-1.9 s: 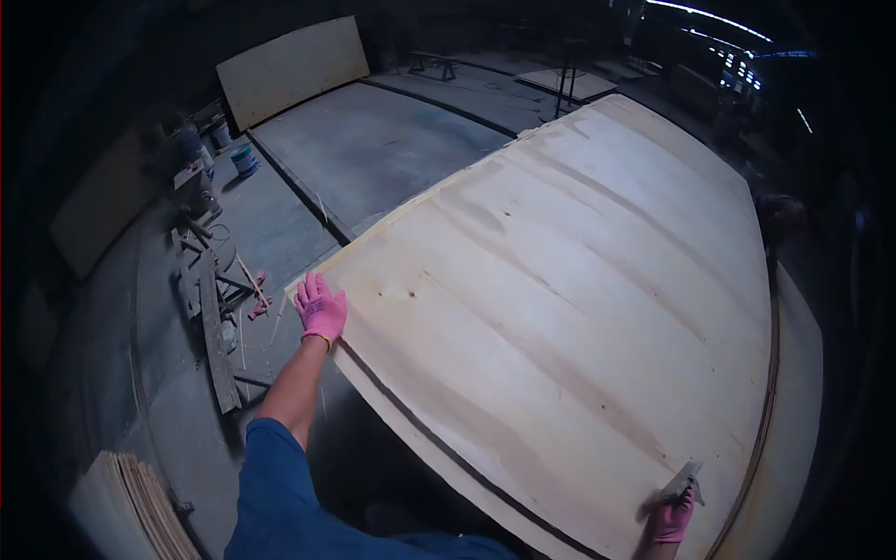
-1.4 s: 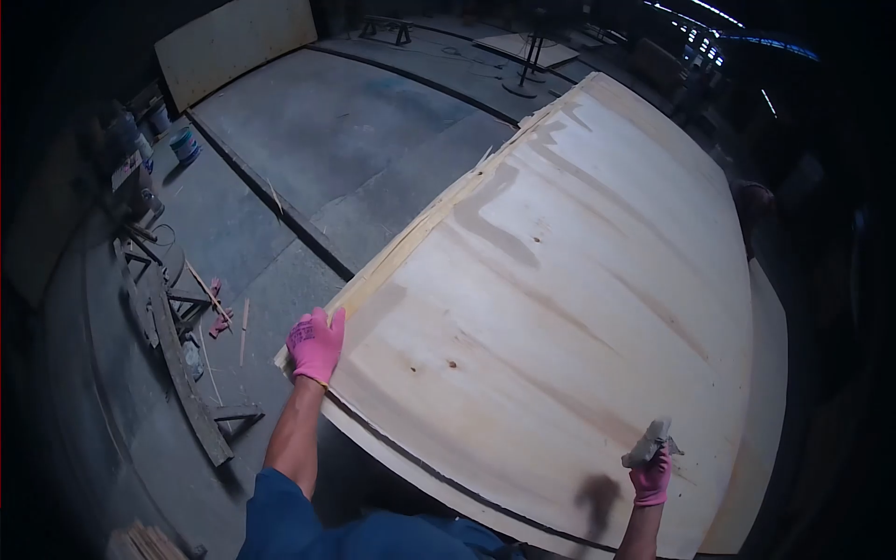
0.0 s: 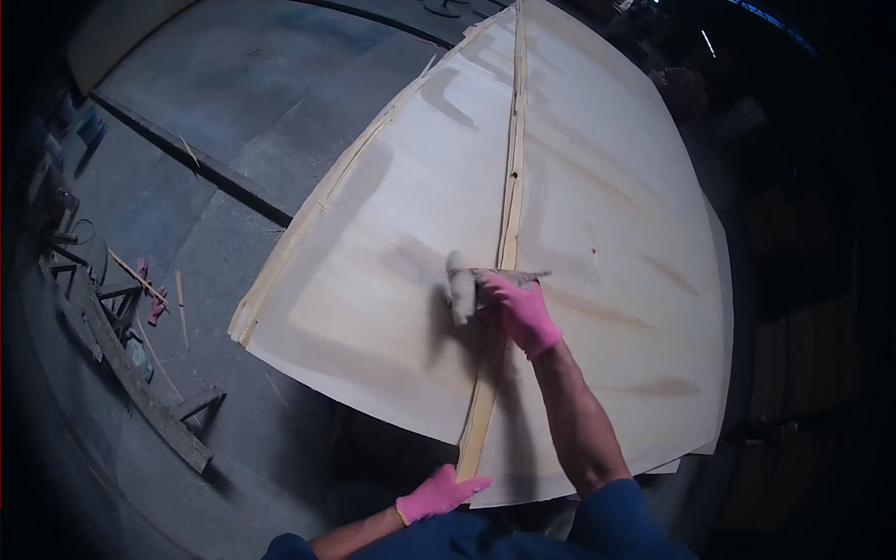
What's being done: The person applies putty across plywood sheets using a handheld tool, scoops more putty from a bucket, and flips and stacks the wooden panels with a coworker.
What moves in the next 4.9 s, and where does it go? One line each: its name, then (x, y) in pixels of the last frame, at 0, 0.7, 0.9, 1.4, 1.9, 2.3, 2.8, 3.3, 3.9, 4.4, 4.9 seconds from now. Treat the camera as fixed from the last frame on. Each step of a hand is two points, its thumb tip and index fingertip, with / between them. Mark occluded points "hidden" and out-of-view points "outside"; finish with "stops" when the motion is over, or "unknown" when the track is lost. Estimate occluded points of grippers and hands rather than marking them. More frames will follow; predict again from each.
putty scraper: (479, 286) (377, 382) (514, 375) (618, 439) (629, 473) (603, 470) (617, 509) (625, 534) outside (600, 540) hidden
plywood sheet with brown streaks: (609, 266) (605, 271) (595, 258) (563, 204) (571, 195) (549, 210) (598, 256) (627, 287) (646, 292) stops
left hand: (489, 481)/(466, 497) (486, 496)/(479, 495) (471, 484)/(459, 495) (322, 355)/(315, 363) (315, 334)/(311, 330) (306, 329)/(305, 329) unknown
right hand: (499, 276)/(491, 272) (392, 382)/(384, 360) (516, 378)/(511, 366) (626, 438)/(622, 411) (625, 475)/(631, 454) (578, 481)/(601, 464) unknown

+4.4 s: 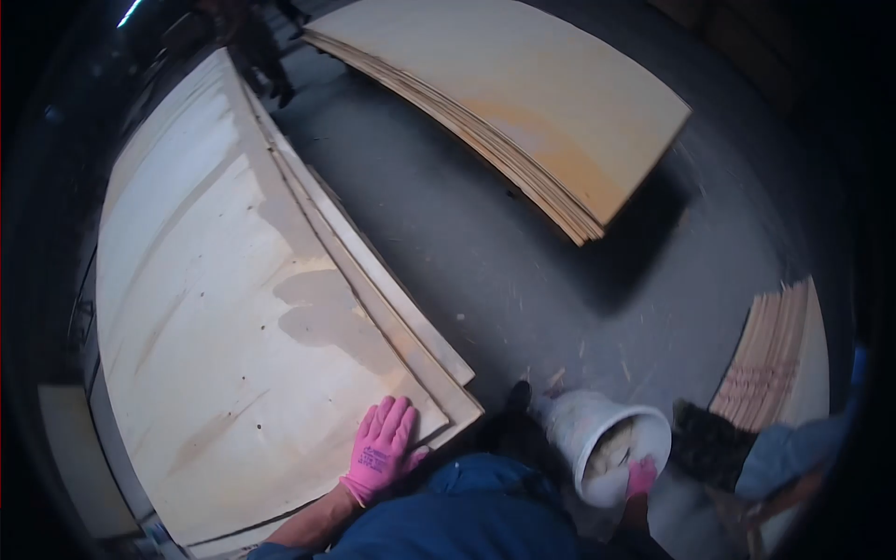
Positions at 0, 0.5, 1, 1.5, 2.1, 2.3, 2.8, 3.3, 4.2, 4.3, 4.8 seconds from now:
plywood sheet with brown streaks: (217, 308) (217, 308) (201, 294) (295, 75) stops
plywood sheet with dark knots: (518, 91) (518, 91) (518, 91) (518, 91) (577, 97) (568, 109) (568, 105) (533, 77) (520, 33) (518, 27) outside
left hand: (429, 455)/(414, 410) (427, 433)/(413, 404) (441, 433)/(425, 403) (579, 351)/(565, 325) (595, 200)/(586, 203) (596, 209)/(586, 215) (598, 203)/(594, 206) (617, 213)/(613, 223) unknown
right hand: (636, 459)/(650, 451) (442, 344)/(435, 323) (441, 364)/(421, 355) (615, 272)/(609, 283) (620, 184)/(632, 185) (597, 184)/(611, 168) (628, 177)/(636, 182) (645, 200)/(628, 208) unknown

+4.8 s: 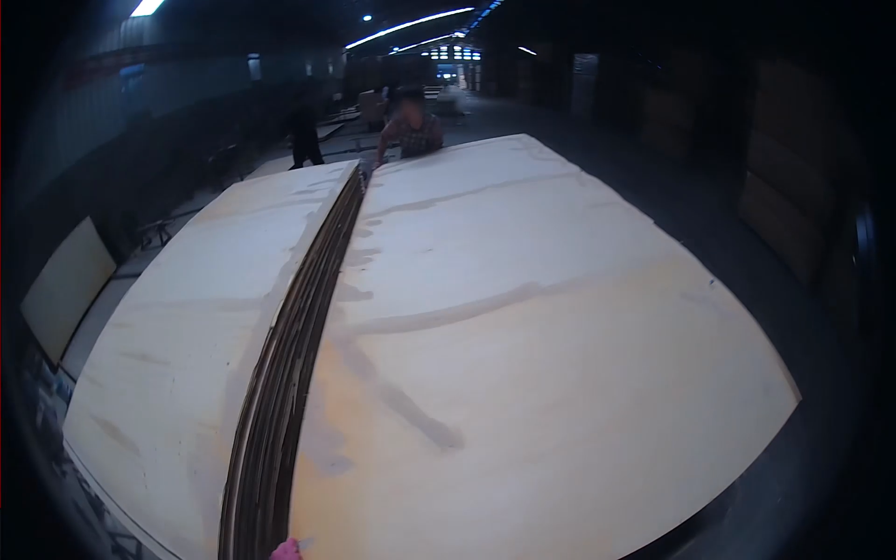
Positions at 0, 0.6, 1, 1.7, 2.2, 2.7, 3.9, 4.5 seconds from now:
plywood sheet with dark knots: (518, 329) (254, 423) (58, 435) (130, 405) (135, 392) (133, 372) stops
left hand: (296, 551)/(296, 541) outside outside (117, 521)/(122, 522) (110, 507)/(117, 515) unknown
right hand: (599, 479)/(574, 471) (154, 516)/(163, 451) unknown

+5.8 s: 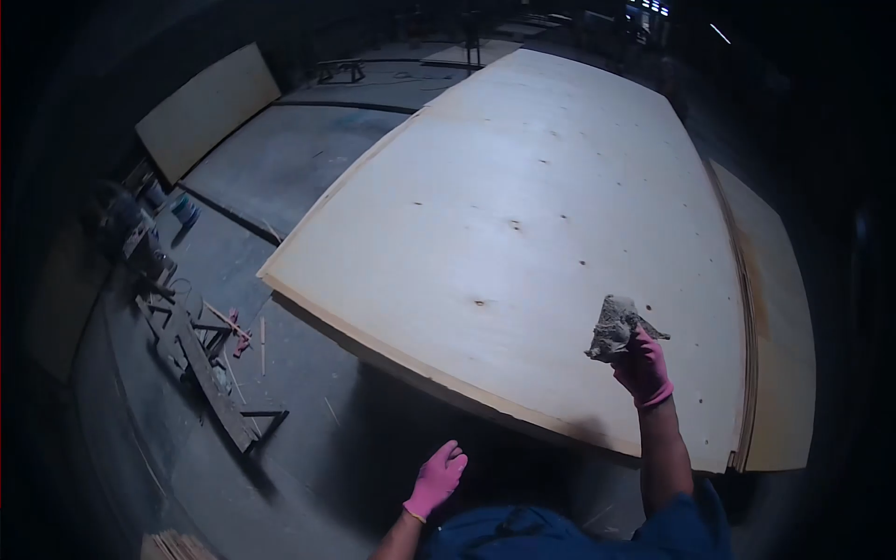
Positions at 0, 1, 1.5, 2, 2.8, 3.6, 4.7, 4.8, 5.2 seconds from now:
putty scraper: (619, 329) (375, 224) (363, 220) (424, 345) (319, 268) (315, 270) (393, 162) (376, 151) (428, 131)
left hand: (461, 460)/(453, 448) (216, 291)/(220, 294) (339, 161)/(354, 147) (448, 149)/(464, 134) (456, 150)/(472, 137) (445, 122)/(456, 115) (486, 96)/(498, 91) (490, 97)/(502, 92) (511, 91)/(522, 86)
right hand: (612, 355)/(613, 320) (374, 228)/(378, 218) (366, 219)/(378, 214) (419, 346)/(452, 345) (310, 265)/(318, 275) (309, 266)/(316, 276) (391, 157)/(395, 167) (373, 149)/(377, 154) (429, 128)/(434, 136)

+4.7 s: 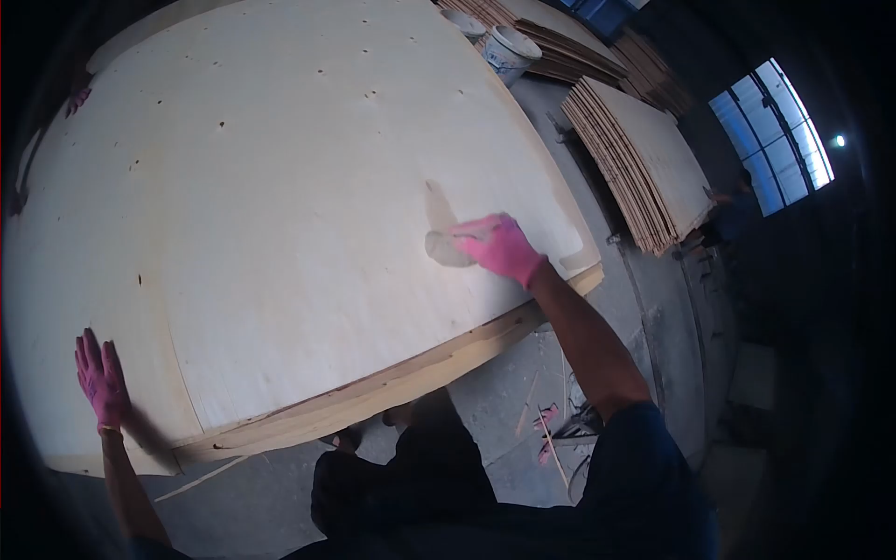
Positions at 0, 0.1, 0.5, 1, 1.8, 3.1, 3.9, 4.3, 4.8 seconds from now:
putty scraper: (454, 242) (460, 293) (356, 246) (358, 52) (344, 105) (148, 301) (182, 359) (213, 375) (83, 310)
left hand: (108, 350)/(88, 331) (105, 346)/(85, 328) (80, 301)/(64, 289) (77, 287)/(63, 276) (78, 289)/(64, 277) unknown
right hand: (457, 242)/(458, 230) (467, 294)/(462, 283) (361, 233)/(363, 223) (357, 37)/(369, 44) (347, 105)/(345, 101) (144, 293)/(147, 284) (178, 368)/(191, 346) (210, 383)/(222, 371) (83, 324)/(86, 307)

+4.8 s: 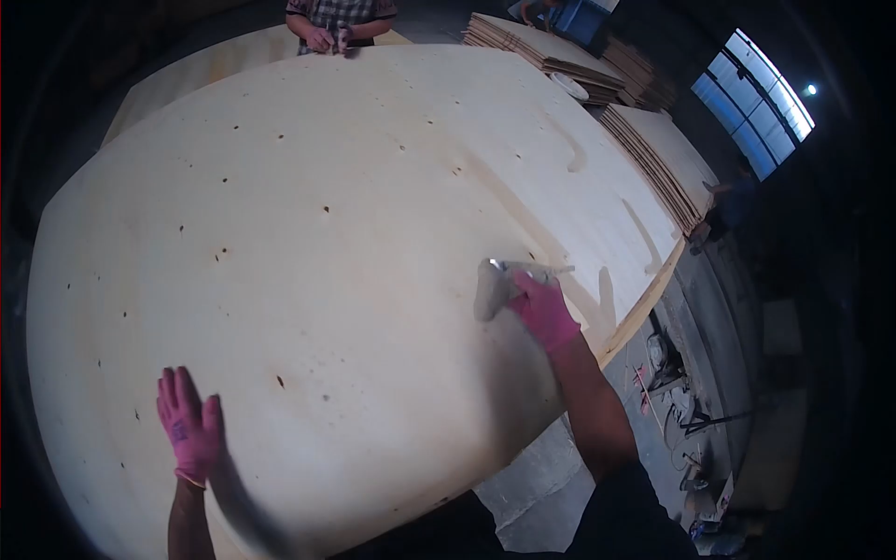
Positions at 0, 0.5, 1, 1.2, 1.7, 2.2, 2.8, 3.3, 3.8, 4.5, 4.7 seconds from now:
putty scraper: (504, 281) (414, 142) (232, 227) (231, 289) (226, 434) (142, 250) (178, 458) outside (137, 402) (105, 481) (89, 385)
left hand: (212, 406)/(178, 374) (147, 362)/(124, 347) (146, 375)/(119, 357) (131, 398)/(108, 375) (91, 458)/(75, 448) (74, 451)/(61, 444) unknown
right hand: (511, 292)/(513, 276) (413, 128)/(426, 131) (224, 226)/(245, 208) (227, 293)/(234, 280) (217, 427)/(221, 410) (129, 242)/(146, 228) (174, 455)/(173, 440) outside/(201, 549) (128, 398)/(140, 389) (102, 481)/(106, 473) (83, 385)/(91, 377)

